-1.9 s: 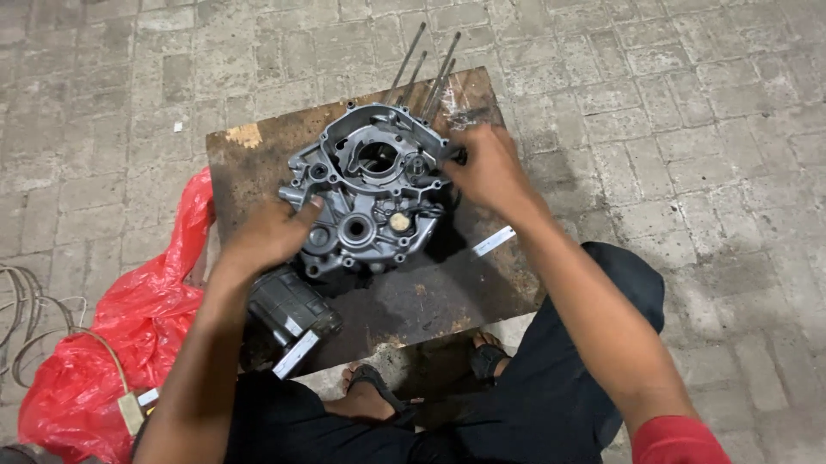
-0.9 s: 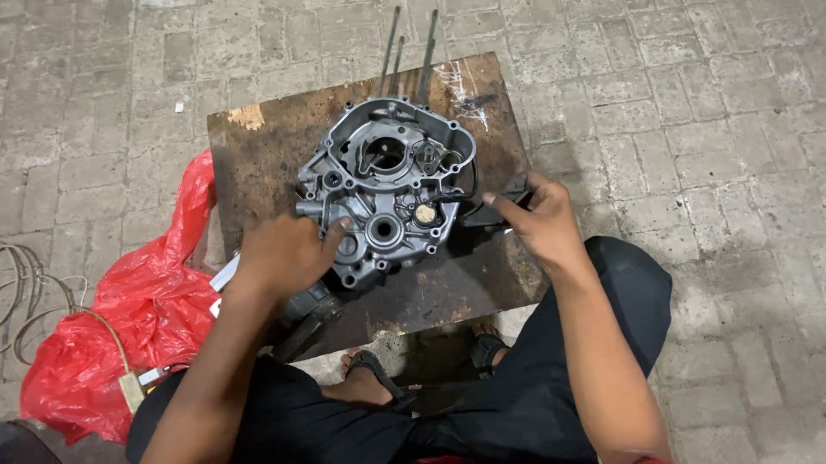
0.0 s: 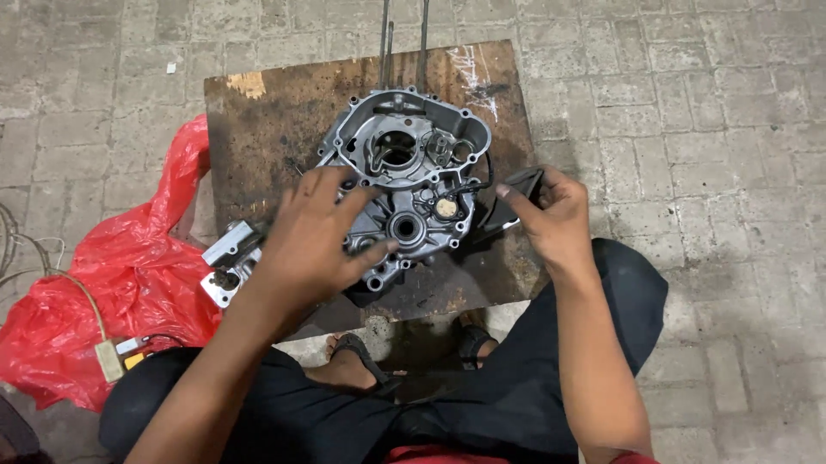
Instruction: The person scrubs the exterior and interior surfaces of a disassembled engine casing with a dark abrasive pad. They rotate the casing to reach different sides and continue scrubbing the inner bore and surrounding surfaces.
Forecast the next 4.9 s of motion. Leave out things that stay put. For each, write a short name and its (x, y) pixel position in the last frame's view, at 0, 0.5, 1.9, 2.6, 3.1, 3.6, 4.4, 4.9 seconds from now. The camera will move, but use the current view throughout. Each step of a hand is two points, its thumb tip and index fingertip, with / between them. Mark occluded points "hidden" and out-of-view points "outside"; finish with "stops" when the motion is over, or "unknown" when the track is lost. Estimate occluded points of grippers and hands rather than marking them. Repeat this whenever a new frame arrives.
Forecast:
silver engine casing with long studs: (400, 184) (396, 186) (393, 175) (384, 168) (386, 182) (419, 194) (398, 196) (398, 203)
dark abrasive pad: (515, 197) (524, 186) (483, 187) (486, 187) (467, 192) (500, 208) (478, 232) (471, 254)
left hand: (389, 242)/(375, 192) (475, 224)/(444, 159) (399, 194)/(369, 144) (391, 193)/(360, 143) (394, 188)/(358, 142) (393, 198)/(369, 149) (355, 209)/(359, 181) (347, 218)/(364, 209)
right hand: (501, 188)/(509, 189) (513, 177)/(515, 178) (480, 179)/(471, 175) (491, 176)/(486, 176) (453, 176)/(447, 171) (491, 204)/(487, 213) (468, 220)/(462, 232) (467, 244)/(458, 253)

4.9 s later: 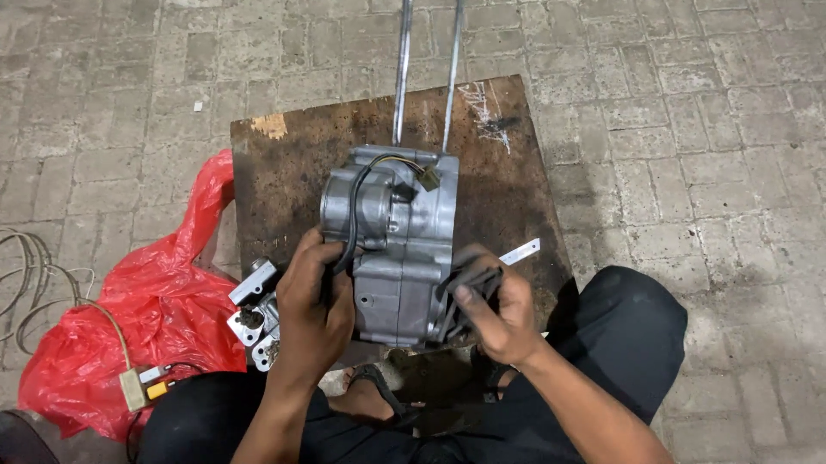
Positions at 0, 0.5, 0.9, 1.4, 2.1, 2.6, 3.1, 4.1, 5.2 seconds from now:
dark abrasive pad: (469, 291) (520, 246) (464, 229) (437, 239) (465, 251) (452, 241) (450, 235) (435, 230) (450, 251)
left hand: (344, 263)/(359, 255) (344, 249)/(359, 229) (334, 250)/(356, 229) (326, 256)/(349, 229) (329, 256)/(351, 229) (342, 274)/(345, 242) (341, 275)/(346, 242) (346, 276)/(353, 243) (438, 315)/(356, 248)
right hand: (464, 283)/(456, 290) (489, 240)/(500, 236) (451, 236)/(447, 226) (445, 247)/(426, 240) (473, 276)/(456, 275) (472, 260)/(437, 236) (486, 297)/(428, 248) (457, 271)/(409, 245) (473, 280)/(428, 243)

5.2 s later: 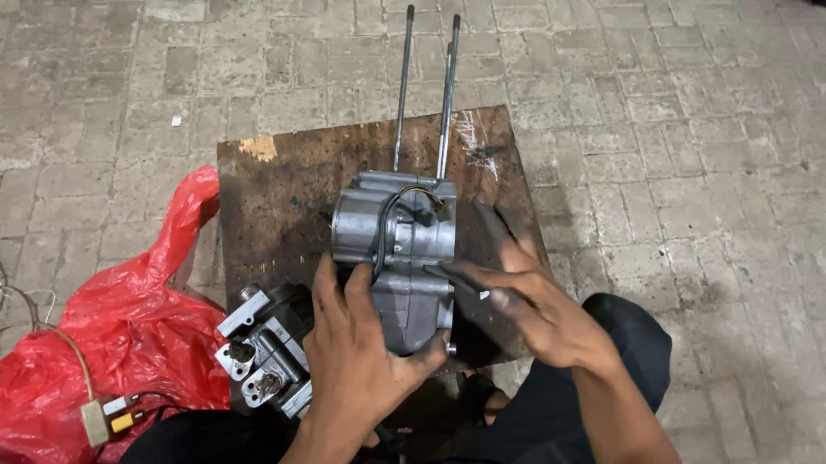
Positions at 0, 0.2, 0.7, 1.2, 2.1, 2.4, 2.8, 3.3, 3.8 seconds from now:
dark abrasive pad: (465, 272) (442, 263) (475, 248) (446, 242) (489, 228) (513, 198) (506, 216) (522, 220) (531, 224)
left hand: (445, 334)/(362, 267) (442, 332)/(361, 266) (441, 338)/(362, 268) (451, 340)/(371, 272) (451, 337)/(368, 266) (444, 349)/(357, 269) (435, 342)/(353, 269) (436, 335)/(364, 244) (423, 283)/(331, 196)
right hand: (489, 301)/(441, 264) (459, 291)/(422, 261) (483, 267)/(468, 246) (463, 282)/(428, 258) (481, 235)/(482, 211) (508, 213)/(503, 187) (503, 230)/(495, 209) (513, 226)/(513, 221) (525, 229)/(524, 219)

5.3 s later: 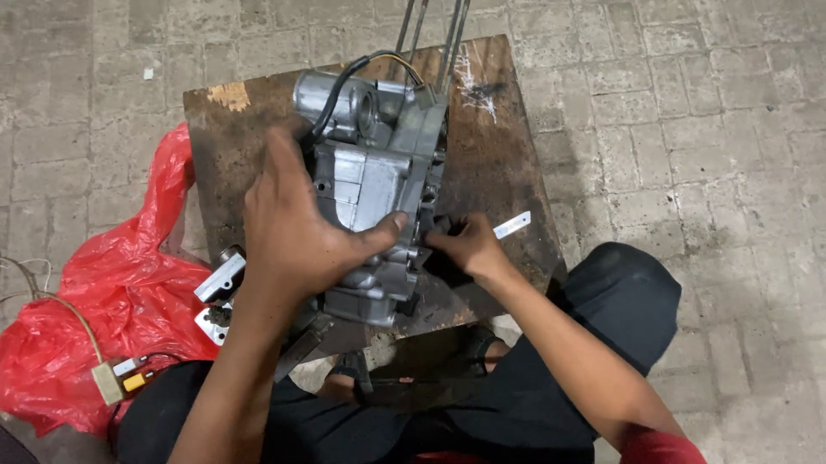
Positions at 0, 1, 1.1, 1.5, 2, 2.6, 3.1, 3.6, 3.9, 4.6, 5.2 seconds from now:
dark abrasive pad: (443, 242) (441, 250) (436, 269) (445, 272) (454, 239) (438, 254) (432, 278) (429, 267) (430, 271) (426, 288) (430, 282)
left hand: (402, 212)/(308, 130) (398, 191)/(302, 108) (398, 189)/(295, 107) (400, 192)/(298, 101) (394, 184)/(273, 97) (391, 185)/(276, 95) (397, 189)/(276, 92) (393, 192)/(276, 92) (387, 186)/(278, 91) (390, 180)/(277, 96) (395, 186)/(275, 97)
right hand: (428, 238)/(431, 247) (467, 274)/(431, 231) (448, 298)/(426, 248) (448, 293)/(440, 286) (448, 245)/(442, 233) (446, 286)/(429, 250) (441, 296)/(431, 280) (434, 281)/(416, 276) (435, 284)/(422, 288) (425, 300)/(413, 283) (437, 297)/(419, 293)

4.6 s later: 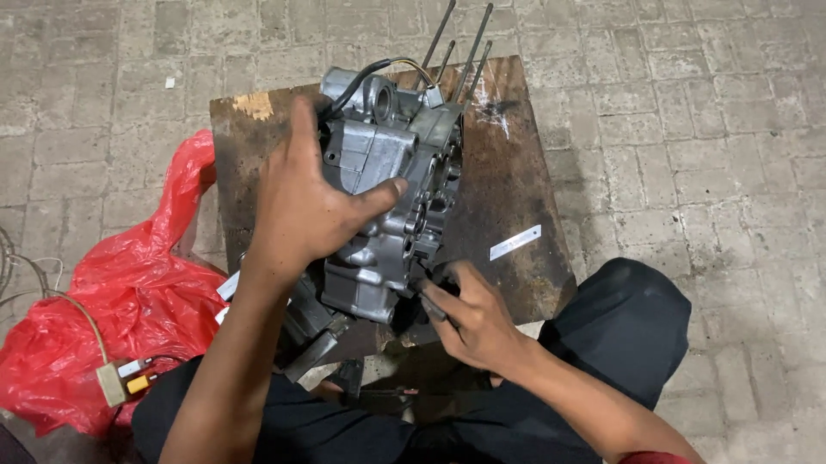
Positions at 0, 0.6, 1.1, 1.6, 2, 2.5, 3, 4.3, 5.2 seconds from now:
silver engine casing with long studs: (387, 191) (383, 194) (384, 195) (382, 193) (380, 194) (377, 194) (375, 198) (392, 199) (421, 225)
dark abrasive pad: (432, 291) (436, 286) (437, 290) (432, 295) (515, 215) (465, 238) (451, 215) (474, 210) (495, 216)
left hand: (402, 184)/(298, 103) (408, 189)/(296, 103) (392, 183)/(307, 98) (384, 180)/(285, 100) (381, 182)/(286, 100) (382, 188)/(294, 103) (380, 188)/(282, 104) (377, 174)/(283, 141) (363, 244)/(299, 207)
right hand: (431, 304)/(420, 286) (443, 301)/(426, 296) (437, 301)/(421, 295) (422, 302)/(412, 309) (501, 223)/(496, 208) (470, 250)/(460, 253) (454, 229)/(438, 207) (459, 204)/(454, 206) (481, 224)/(484, 205)

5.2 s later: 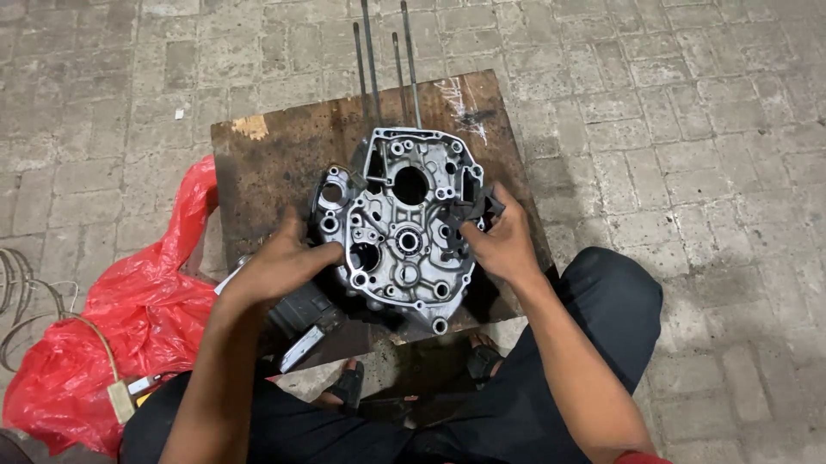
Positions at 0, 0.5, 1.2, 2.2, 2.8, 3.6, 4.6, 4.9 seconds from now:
silver engine casing with long studs: (404, 226) (390, 224) (391, 221) stops
dark abrasive pad: (472, 213) (457, 210) (514, 200) (470, 268) (478, 255) (473, 251) (483, 240) (472, 257)
left hand: (349, 244)/(293, 215) (307, 223)/(310, 224) (338, 233)/(318, 206) (404, 324)/(390, 203) stops
right hand: (460, 222)/(461, 203) (444, 221)/(444, 200) (492, 188)/(508, 183) (458, 272)/(456, 249) (486, 266)/(462, 252) (457, 262)/(464, 246) (483, 242)/(482, 229) (462, 264)/(469, 248)

